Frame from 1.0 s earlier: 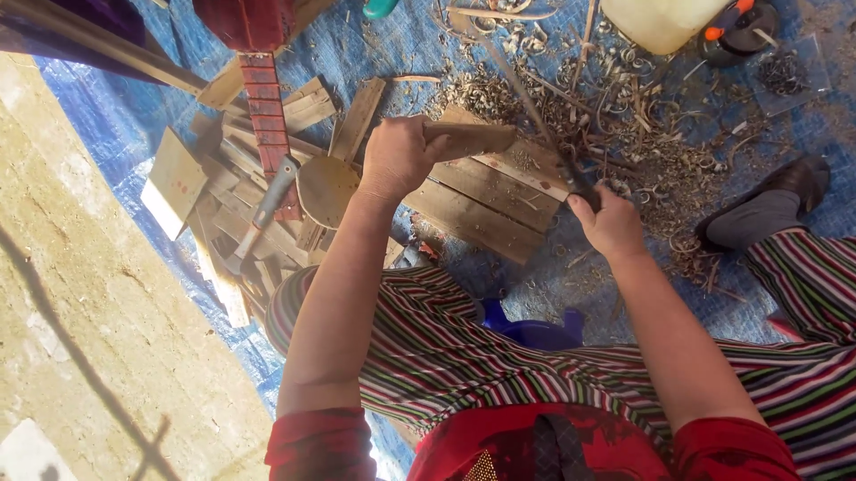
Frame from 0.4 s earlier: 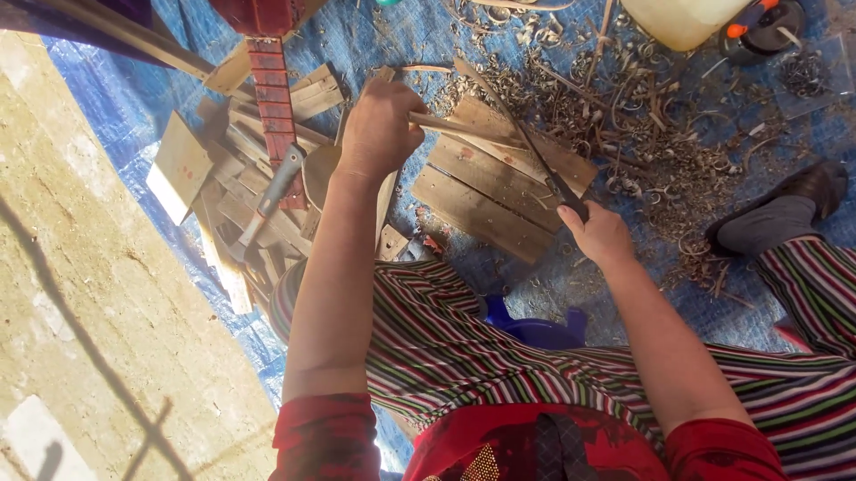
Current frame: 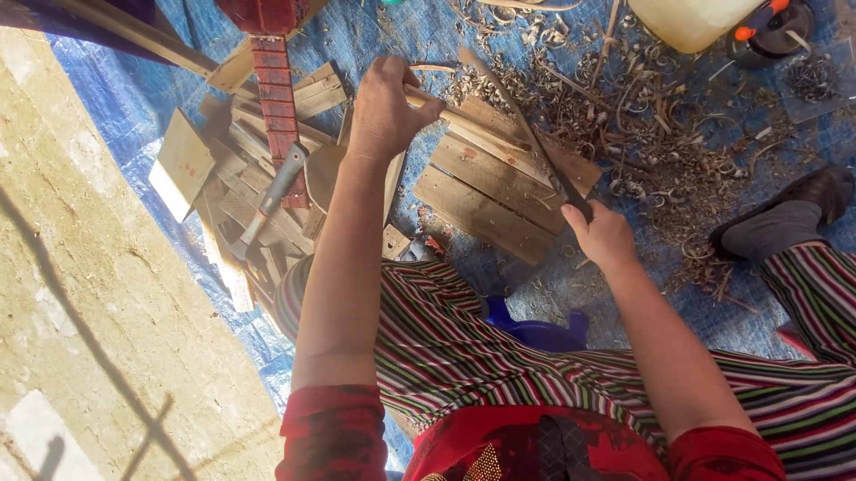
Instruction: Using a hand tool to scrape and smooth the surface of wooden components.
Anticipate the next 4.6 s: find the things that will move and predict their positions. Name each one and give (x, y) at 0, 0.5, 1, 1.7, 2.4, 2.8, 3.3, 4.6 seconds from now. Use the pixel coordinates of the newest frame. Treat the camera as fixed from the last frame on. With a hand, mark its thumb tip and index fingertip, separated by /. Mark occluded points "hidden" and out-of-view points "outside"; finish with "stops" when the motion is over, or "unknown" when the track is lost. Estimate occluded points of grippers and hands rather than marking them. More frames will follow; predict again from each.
paddle-shaped wooden piece: (431, 110) (428, 107) (430, 104) (430, 106) (421, 90) (416, 99) (415, 96) (427, 99)
curved machete with black handle: (531, 136) (536, 133) (539, 125) (580, 98) (525, 108) (537, 149) (534, 153) (544, 143)
left hand: (436, 104)/(410, 89) (427, 99)/(397, 85) (434, 101)/(406, 86) (435, 110)/(408, 95) (423, 80)/(394, 72) (417, 85)/(389, 78) (416, 89)/(388, 81) (423, 91)/(393, 80)
right hand: (567, 209)/(581, 220) (574, 210)/(589, 216) (574, 203)/(586, 210) (588, 160)/(588, 185) (561, 188)/(583, 191) (570, 207)/(586, 216) (566, 207)/(582, 216) (581, 204)/(595, 216)

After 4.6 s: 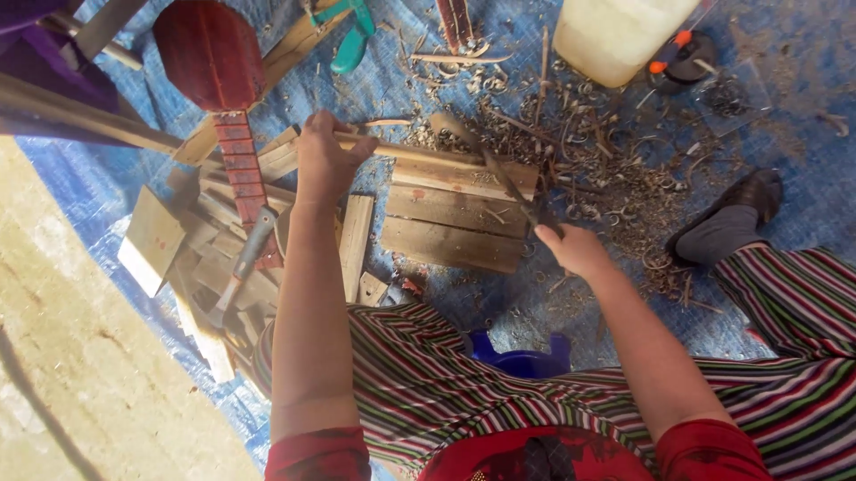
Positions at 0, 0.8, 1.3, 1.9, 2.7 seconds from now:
paddle-shaped wooden piece: (381, 148) (371, 140) (374, 144) (373, 148) (378, 195)
curved machete with black handle: (499, 174) (490, 174) (496, 165) (489, 153) (452, 137)
left hand: (377, 142)/(347, 134) (372, 139)/(344, 131) (372, 138)/(342, 133) (370, 142)/(338, 136) (402, 171)/(397, 165)
right hand: (540, 227)/(557, 236) (530, 230)/(551, 234) (540, 225)/(550, 245) (533, 224)/(542, 230) (511, 224)/(525, 217)

